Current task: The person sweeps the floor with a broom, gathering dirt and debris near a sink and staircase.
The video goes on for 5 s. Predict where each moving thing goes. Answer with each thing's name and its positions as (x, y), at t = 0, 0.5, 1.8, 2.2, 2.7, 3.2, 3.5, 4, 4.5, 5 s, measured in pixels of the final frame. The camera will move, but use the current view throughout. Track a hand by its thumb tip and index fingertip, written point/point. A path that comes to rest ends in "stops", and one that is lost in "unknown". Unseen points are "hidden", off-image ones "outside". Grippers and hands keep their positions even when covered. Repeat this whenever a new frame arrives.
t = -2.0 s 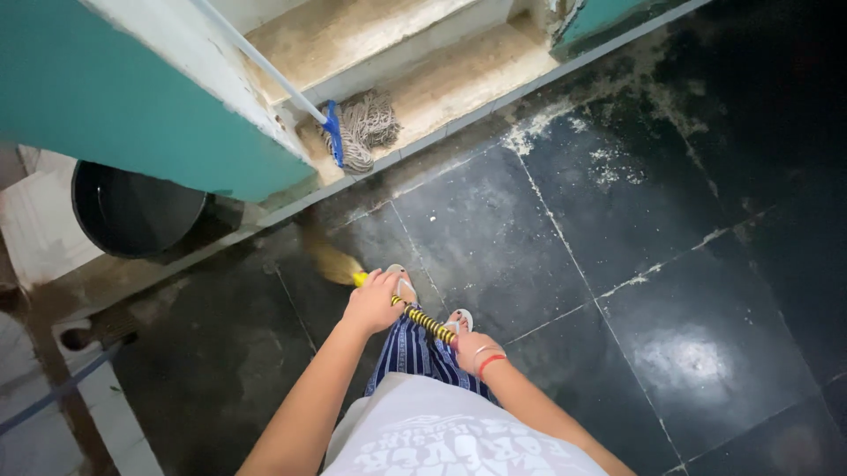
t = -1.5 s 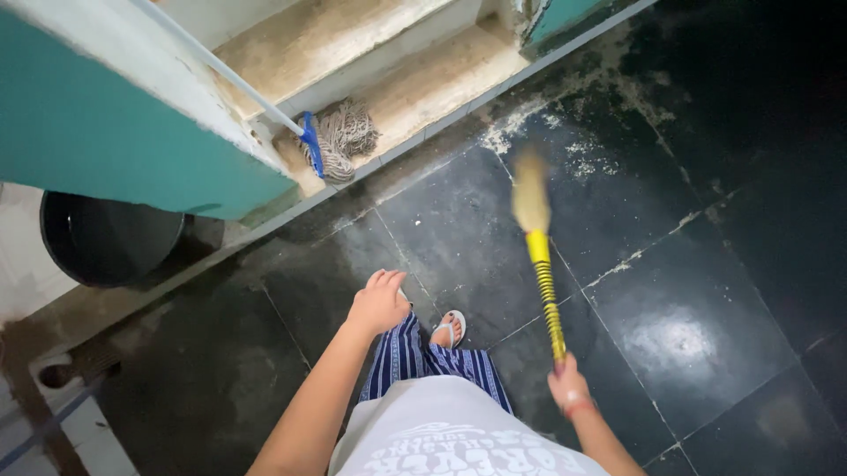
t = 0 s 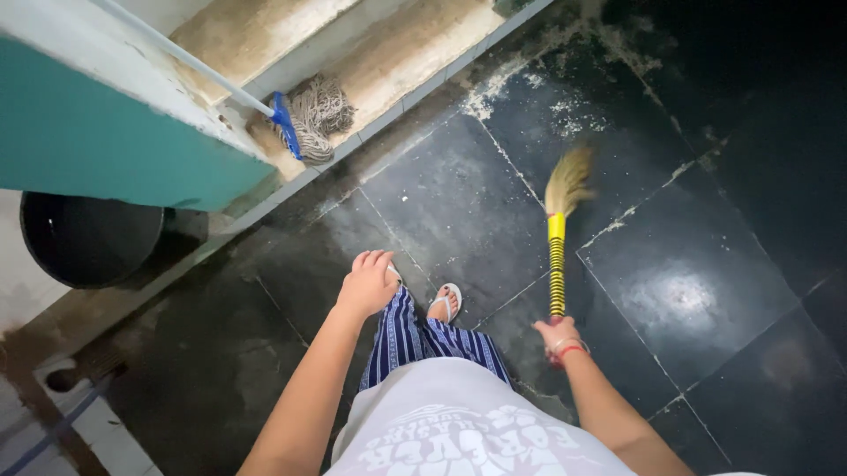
grass broom with yellow and black handle: (556, 229) (400, 269) (516, 191) (584, 201) (755, 248) (646, 95) (545, 133) (629, 186) (436, 288) (586, 309)
left hand: (392, 283)/(389, 253) (404, 282)/(399, 250) (483, 228)/(497, 200) (556, 197)/(573, 169) (651, 147)/(670, 120) (633, 134)/(647, 104) (617, 140)/(631, 107) (527, 206)/(542, 173) (457, 278)/(468, 240) (438, 351)/(450, 316)
right hand: (535, 324)/(555, 326) (483, 322)/(484, 312) (528, 284)/(534, 287) (579, 342)/(591, 338) (682, 261)/(685, 270) (644, 190)/(647, 185) (619, 239)/(614, 228) (590, 272)/(599, 271) (496, 358)/(494, 341) (547, 457)/(566, 446)

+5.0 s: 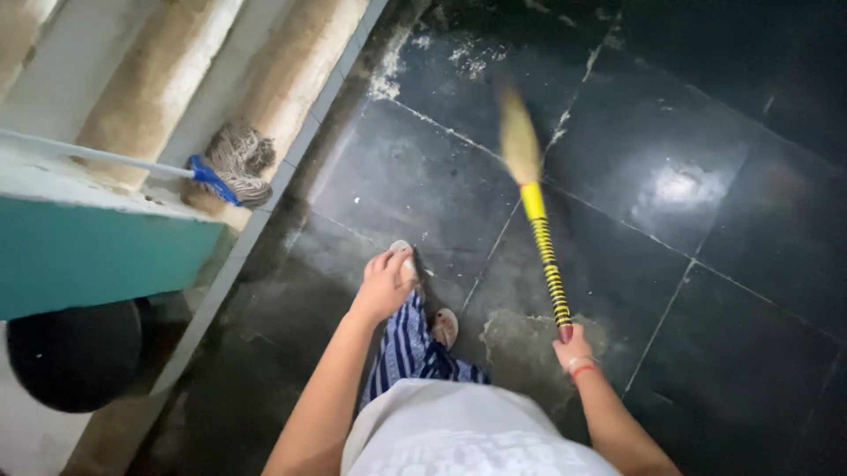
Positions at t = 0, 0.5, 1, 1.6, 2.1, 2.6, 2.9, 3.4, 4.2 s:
grass broom with yellow and black handle: (532, 201) (490, 258) (365, 324) (429, 359) (334, 371) (574, 314) (503, 238) (440, 185) (458, 90)
left hand: (410, 284)/(407, 251) (396, 341)/(391, 303) (370, 390)/(364, 356) (351, 452)/(350, 413) (332, 427)/(328, 390) (360, 352)/(357, 314) (382, 289)/(379, 247) (422, 210)/(421, 173) (396, 91)/(397, 59)
right hand: (551, 337)/(564, 322) (511, 367)/(520, 353) (480, 415)/(484, 402) outside/(474, 465) (454, 460)/(462, 456) (533, 353)/(536, 366) (509, 335)/(513, 335) (531, 297)/(537, 286) (510, 166)/(515, 162)

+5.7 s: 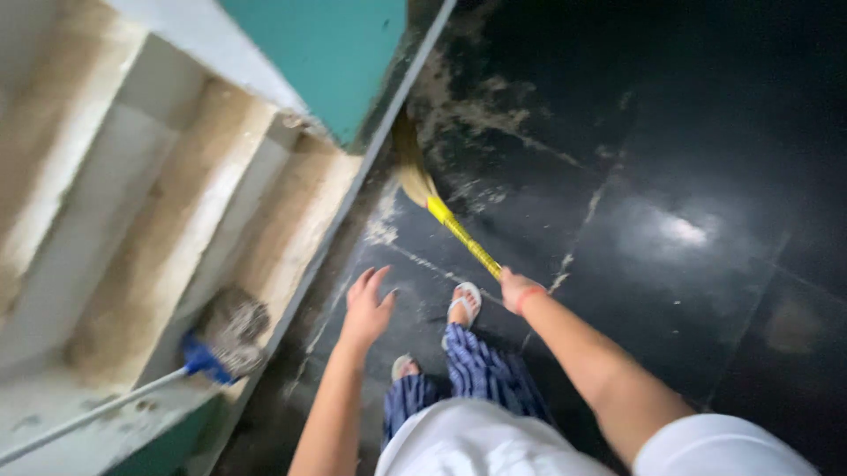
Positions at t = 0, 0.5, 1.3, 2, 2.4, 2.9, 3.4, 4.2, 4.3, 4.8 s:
grass broom with yellow and black handle: (438, 209) (422, 306) outside outside outside outside outside outside outside outside
left hand: (392, 298)/(385, 268) (342, 378)/(330, 351) outside outside outside outside outside outside outside outside
right hand: (511, 291)/(507, 278) (565, 426)/(561, 393) outside outside outside outside outside outside outside outside

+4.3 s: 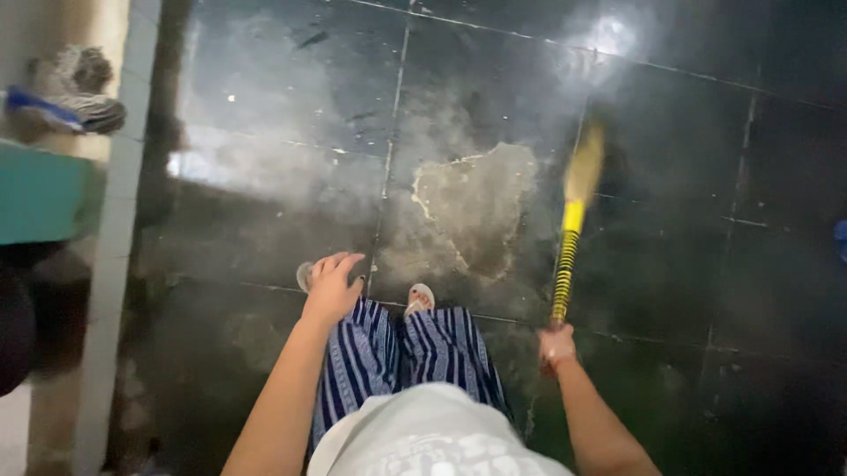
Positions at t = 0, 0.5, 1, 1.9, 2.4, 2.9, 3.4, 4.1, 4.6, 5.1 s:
grass broom with yellow and black handle: (573, 217) (429, 255) (334, 327) (361, 432) (556, 424) (480, 401) (315, 429) (458, 311) (276, 383) (401, 160)
left hand: (359, 283)/(360, 257) (368, 343)/(373, 314) (314, 415)/(322, 385) outside outside outside outside/(303, 475) (266, 449)/(253, 411) (231, 386)/(203, 351) (173, 317)/(142, 286)
right hand: (538, 325)/(554, 325) (470, 387)/(478, 371) (456, 435)/(460, 421) outside outside outside outside (455, 409)/(460, 415) (405, 374)/(397, 355) (435, 285)/(451, 272)

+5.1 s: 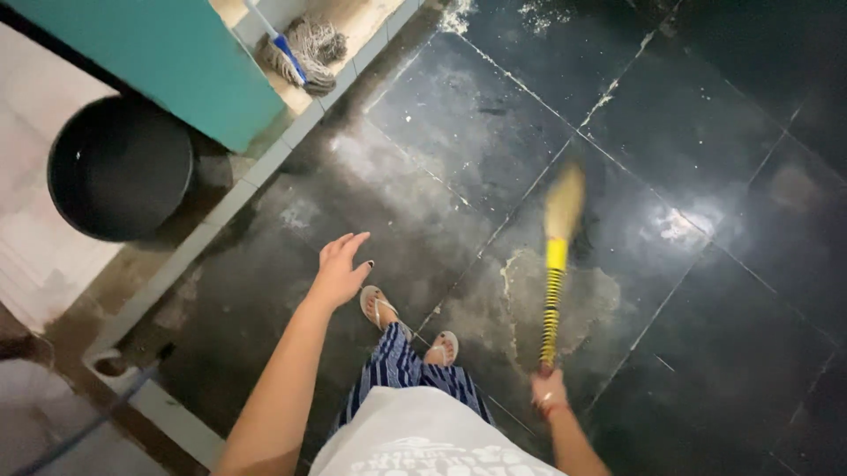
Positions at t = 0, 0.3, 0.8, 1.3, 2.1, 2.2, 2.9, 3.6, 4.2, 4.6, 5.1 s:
grass broom with yellow and black handle: (557, 254) (535, 225) (302, 269) (484, 127) (422, 85) (392, 120) (299, 259) (285, 314) (337, 412) outside outside
left hand: (369, 269)/(366, 237) (344, 229)/(342, 197) (308, 203)/(303, 173) (341, 146)/(331, 118) (337, 145)/(325, 117) (321, 153)/(309, 126) (268, 267)/(260, 237) (266, 406)/(250, 381) outside outside outside
right hand: (531, 363)/(547, 360) (508, 304)/(510, 310) (410, 300)/(406, 290) (521, 237)/(535, 226) (478, 169)/(484, 156) (456, 198)/(461, 186) (435, 317)/(431, 304) (382, 361)/(383, 352) outside outside outside

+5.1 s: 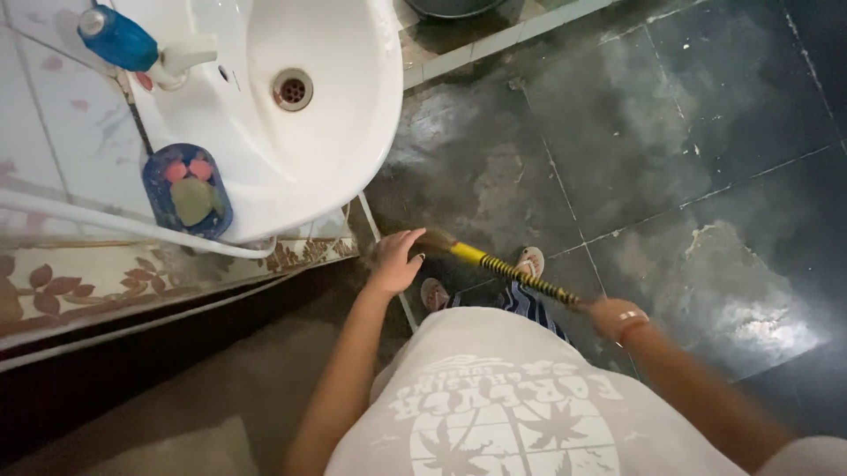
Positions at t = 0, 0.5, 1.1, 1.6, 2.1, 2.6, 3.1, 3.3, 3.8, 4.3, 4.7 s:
grass broom with yellow and black handle: (467, 253) (472, 173) (593, 61) outside outside outside outside outside outside outside outside
left hand: (419, 258)/(421, 230) (444, 233)/(447, 205) (611, 108)/(630, 75) (687, 48)/(669, 53) outside outside outside outside outside outside outside
right hand: (599, 329)/(568, 307) (583, 267)/(556, 249) (697, 171)/(673, 157) outside outside outside outside outside outside outside outside

